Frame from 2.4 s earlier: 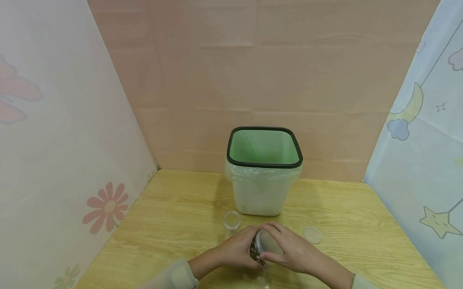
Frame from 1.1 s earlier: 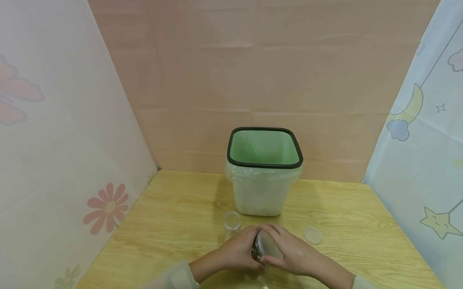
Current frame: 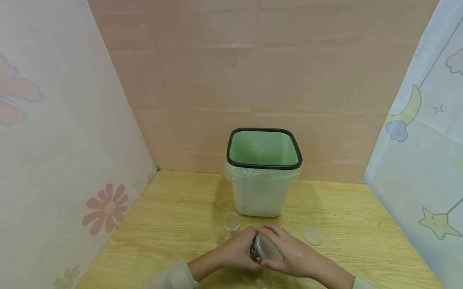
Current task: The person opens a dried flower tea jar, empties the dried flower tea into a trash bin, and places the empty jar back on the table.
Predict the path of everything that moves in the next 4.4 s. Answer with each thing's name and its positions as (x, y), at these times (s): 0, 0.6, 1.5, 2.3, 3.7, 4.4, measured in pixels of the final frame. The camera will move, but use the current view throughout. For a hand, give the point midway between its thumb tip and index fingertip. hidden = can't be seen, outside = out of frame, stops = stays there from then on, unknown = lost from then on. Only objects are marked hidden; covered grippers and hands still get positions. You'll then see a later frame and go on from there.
large translucent jar lid: (268, 248) (268, 245) (268, 246) (269, 249) (276, 245) (287, 242)
right hand: (262, 248) (263, 244) (262, 245) (262, 248) (269, 246) (280, 242)

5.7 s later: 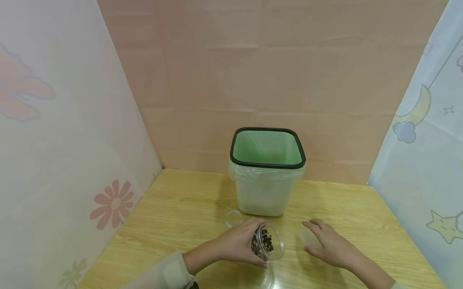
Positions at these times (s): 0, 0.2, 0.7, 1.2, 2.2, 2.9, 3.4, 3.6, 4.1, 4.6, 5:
clear jar of dried flower tea: (265, 242) (265, 237) (259, 228) (252, 216) (238, 201) (233, 194) (228, 191) (226, 189) (221, 182) (220, 175) (220, 167)
large translucent jar lid: (312, 238) (317, 237) (325, 237) (336, 240) (339, 244) (338, 243) (339, 244) (339, 245) (342, 248) stops
left hand: (272, 247) (272, 242) (267, 232) (260, 221) (244, 205) (240, 197) (234, 193) (233, 192) (228, 186) (226, 178) (225, 171)
right hand: (308, 239) (313, 239) (323, 238) (333, 239) (337, 244) (335, 245) (334, 246) (334, 243) (332, 229) (329, 210) (326, 195)

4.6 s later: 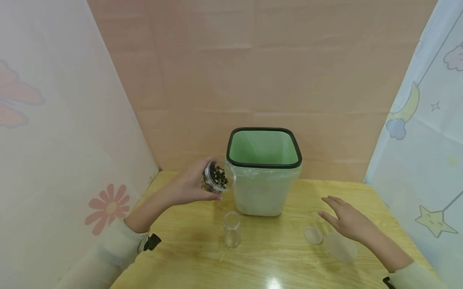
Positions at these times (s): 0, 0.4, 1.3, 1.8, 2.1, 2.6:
clear jar of dried flower tea: (216, 177) (216, 169) (216, 157) (217, 150) (217, 147) hidden
left hand: (223, 179) (222, 172) (221, 159) (221, 152) (222, 149) unknown
right hand: (326, 209) (323, 194) (318, 172) (313, 161) (309, 159) unknown

